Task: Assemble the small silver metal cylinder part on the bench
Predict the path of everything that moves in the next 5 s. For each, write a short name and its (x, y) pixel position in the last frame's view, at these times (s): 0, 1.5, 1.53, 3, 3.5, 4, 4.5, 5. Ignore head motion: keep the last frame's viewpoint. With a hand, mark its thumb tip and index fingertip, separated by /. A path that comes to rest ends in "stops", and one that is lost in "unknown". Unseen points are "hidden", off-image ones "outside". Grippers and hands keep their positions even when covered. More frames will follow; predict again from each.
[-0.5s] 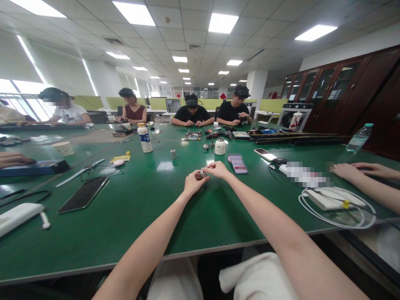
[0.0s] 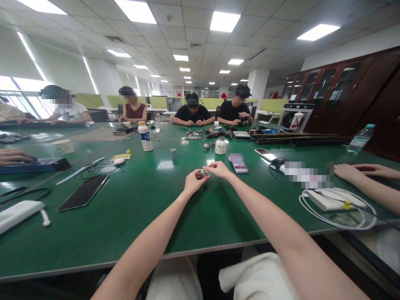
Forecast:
right hand: (203, 168)/(206, 171) (205, 164)/(208, 167) (206, 164)/(208, 166) (203, 172)/(203, 171) (203, 171)/(204, 171) (209, 175)/(210, 175) (209, 176)/(209, 175) (205, 169)/(204, 169)

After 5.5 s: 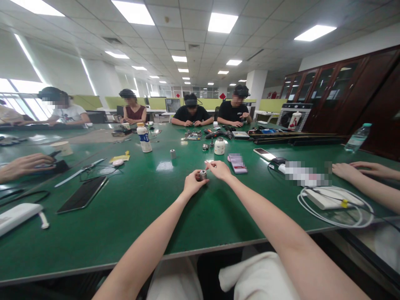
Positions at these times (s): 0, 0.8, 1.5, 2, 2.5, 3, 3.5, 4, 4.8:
left hand: (209, 181)/(204, 172) (197, 167)/(198, 167) (198, 178)/(196, 177) (203, 170)/(203, 169) (202, 170)/(204, 170) (195, 166)/(198, 176) (201, 169)/(203, 169) (199, 171)/(199, 170) (199, 168)/(199, 168)
right hand: (205, 163)/(206, 170) (208, 179)/(209, 180) (203, 186)/(204, 178) stops

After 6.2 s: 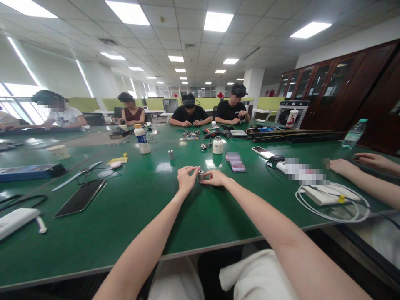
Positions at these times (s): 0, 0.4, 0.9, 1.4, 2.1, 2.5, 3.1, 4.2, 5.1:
left hand: (199, 168)/(199, 169) (195, 175)/(194, 176) (195, 176)/(194, 176) (200, 170)/(201, 169) (199, 172)/(203, 166) (192, 171)/(197, 166) (195, 169)/(195, 167) (199, 170)/(199, 164) (199, 169)/(197, 164)

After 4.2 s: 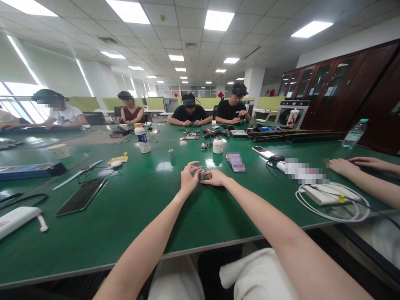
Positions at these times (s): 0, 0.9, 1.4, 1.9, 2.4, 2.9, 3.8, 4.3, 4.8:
left hand: (199, 170)/(199, 164) (200, 169)/(197, 163) (195, 177)/(194, 172) (198, 168)/(196, 162) (192, 164)/(193, 162) (197, 167)/(196, 164) (195, 169)/(194, 164) (198, 168)/(198, 165) (202, 170)/(199, 165)

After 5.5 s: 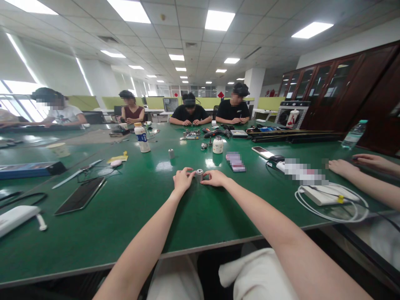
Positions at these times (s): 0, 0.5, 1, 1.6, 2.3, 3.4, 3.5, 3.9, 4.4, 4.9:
left hand: (194, 173)/(193, 172) (198, 168)/(197, 164) (189, 162)/(190, 162) (188, 167)/(194, 174) (196, 166)/(195, 164) (199, 170)/(200, 166) (200, 170)/(200, 166) (199, 170)/(201, 166) (190, 164)/(191, 163) (195, 166)/(194, 164)

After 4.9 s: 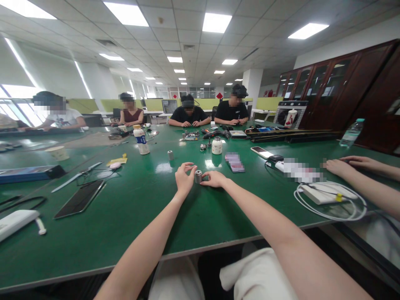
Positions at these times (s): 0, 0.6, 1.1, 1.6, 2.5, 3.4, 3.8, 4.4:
left hand: (195, 167)/(193, 165) (192, 174)/(191, 170) (197, 170)/(197, 167) (198, 169)/(197, 167) (203, 180)/(201, 174) stops
right hand: (200, 185)/(201, 179) (200, 185)/(201, 179) (200, 185)/(201, 179) (202, 185)/(201, 179) (200, 169)/(199, 168) (203, 179)/(204, 178) stops

